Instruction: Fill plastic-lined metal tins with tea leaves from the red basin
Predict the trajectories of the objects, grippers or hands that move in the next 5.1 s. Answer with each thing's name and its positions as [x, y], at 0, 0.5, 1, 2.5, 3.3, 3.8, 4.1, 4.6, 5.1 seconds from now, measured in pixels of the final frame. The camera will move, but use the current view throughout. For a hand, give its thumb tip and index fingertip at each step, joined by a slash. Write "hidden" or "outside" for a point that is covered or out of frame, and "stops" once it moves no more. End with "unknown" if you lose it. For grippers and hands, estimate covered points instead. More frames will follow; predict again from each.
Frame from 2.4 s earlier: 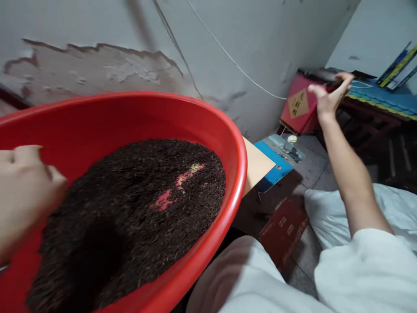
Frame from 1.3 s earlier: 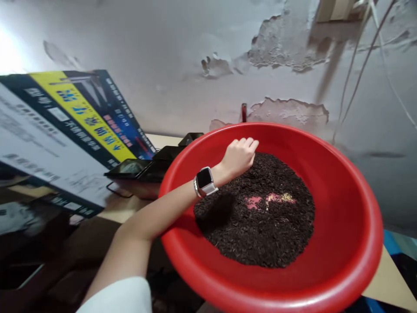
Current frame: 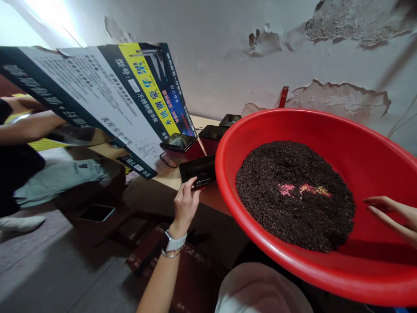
dark red rectangular metal tin: [201, 180] [150, 192] hidden [314, 155] [314, 182] [307, 177] [307, 176] [310, 180] [306, 184]
black rectangular tin lid: [197, 170] [147, 182] hidden [317, 139] [316, 169] [309, 160] [308, 159] [313, 167] [314, 172]
left hand: [199, 186]/[196, 178] [172, 205]/[148, 201] unknown
right hand: [373, 217]/[364, 205] [364, 214]/[355, 207] [354, 127]/[334, 141] [283, 197]/[275, 191] [291, 223]/[279, 208] [312, 206]/[302, 205] [306, 214]/[298, 209] [327, 173]/[318, 175] [316, 169]/[319, 167]

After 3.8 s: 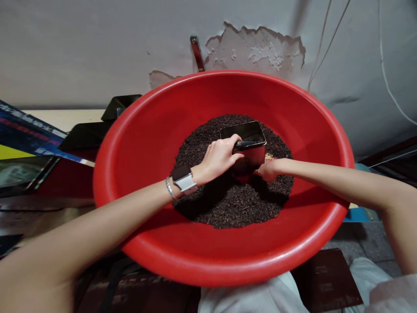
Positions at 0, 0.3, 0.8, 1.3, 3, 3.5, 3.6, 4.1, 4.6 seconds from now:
dark red rectangular metal tin: [248, 155] [247, 154] [249, 160] [249, 162] [245, 162] [250, 164] stops
black rectangular tin lid: [244, 136] [244, 136] [247, 144] [248, 147] [370, 192] hidden hidden hidden hidden
translucent plastic liner bag: hidden hidden hidden hidden [242, 159] [239, 157] [239, 158] [250, 150] [257, 151]
left hand: [241, 156]/[241, 144] [241, 155]/[240, 143] [242, 139]/[238, 136] [229, 143]/[233, 139] [231, 142]/[232, 140] [232, 142]/[235, 135] [231, 142]/[236, 135] [243, 146]/[241, 141] [246, 156]/[244, 160]
right hand: [262, 178]/[254, 181] [259, 187]/[252, 185] [258, 150]/[252, 154] [247, 150]/[251, 145] [337, 190]/[340, 189] [252, 157]/[246, 158] [249, 158]/[242, 160] [254, 136]/[255, 136] [256, 133]/[250, 139]

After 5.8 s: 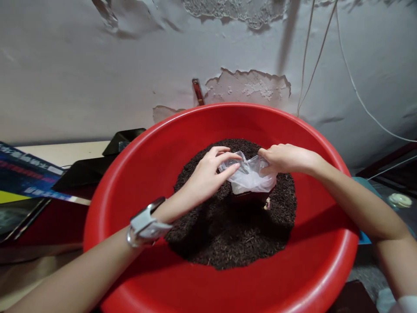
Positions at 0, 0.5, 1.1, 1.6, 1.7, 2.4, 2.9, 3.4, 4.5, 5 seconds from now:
translucent plastic liner bag: [251, 174] [251, 173] [250, 168] [253, 171] [254, 173] [252, 180] [253, 178] [251, 175] [259, 178] [258, 178]
left hand: [239, 169]/[241, 163] [232, 187]/[233, 178] [229, 168]/[227, 175] [243, 161]/[239, 162] [244, 169]/[237, 167] [230, 199]/[231, 202] [223, 173]/[226, 181] [229, 177]/[227, 179] [257, 188]/[249, 162] [254, 201]/[239, 159]
right hand: [263, 170]/[262, 161] [276, 165]/[273, 166] [268, 159]/[271, 162] [275, 154]/[261, 152] [273, 158]/[261, 157] [276, 183]/[276, 184] [279, 164]/[275, 165] [264, 156]/[265, 157] [249, 179]/[247, 178] unknown

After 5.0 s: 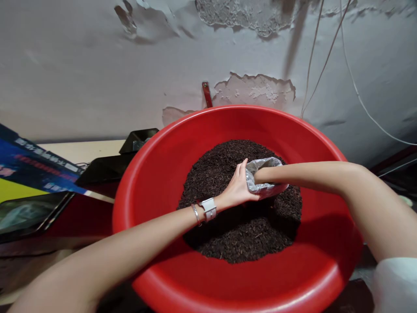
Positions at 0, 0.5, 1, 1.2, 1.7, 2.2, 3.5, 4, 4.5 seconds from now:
left hand: [263, 198]/[249, 158] [263, 199]/[243, 157] [241, 199]/[242, 164] [225, 180]/[221, 164] [241, 156]/[235, 146] [240, 153]/[237, 153] [260, 197]/[256, 179] [253, 196]/[249, 179] [256, 189]/[253, 158]

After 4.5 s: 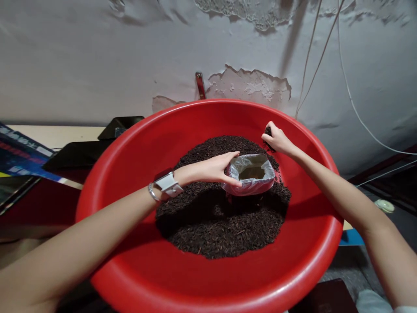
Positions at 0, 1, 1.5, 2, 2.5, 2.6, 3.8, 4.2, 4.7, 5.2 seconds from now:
translucent plastic liner bag: [251, 174] [231, 166] [250, 173] [251, 172] [251, 174] [251, 174] [251, 173] [251, 173] [252, 173] [251, 178]
right hand: [262, 136]/[263, 133] [230, 180]/[233, 181] [242, 243]/[225, 224] [225, 242]/[224, 234] [238, 149]/[240, 157] [240, 149]/[244, 156] [242, 236]/[244, 207] [230, 232]/[235, 210] [222, 238]/[220, 222] [233, 164]/[231, 160]

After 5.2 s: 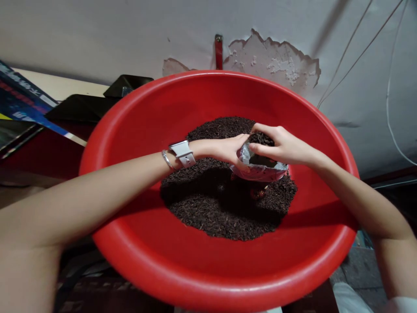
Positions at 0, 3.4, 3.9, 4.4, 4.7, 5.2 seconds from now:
left hand: [247, 170]/[259, 146] outside unknown
right hand: [250, 147]/[247, 142] [204, 203]/[209, 198] [230, 222]/[233, 215] [228, 223]/[231, 216] [222, 226]/[224, 213] [253, 143]/[257, 142]

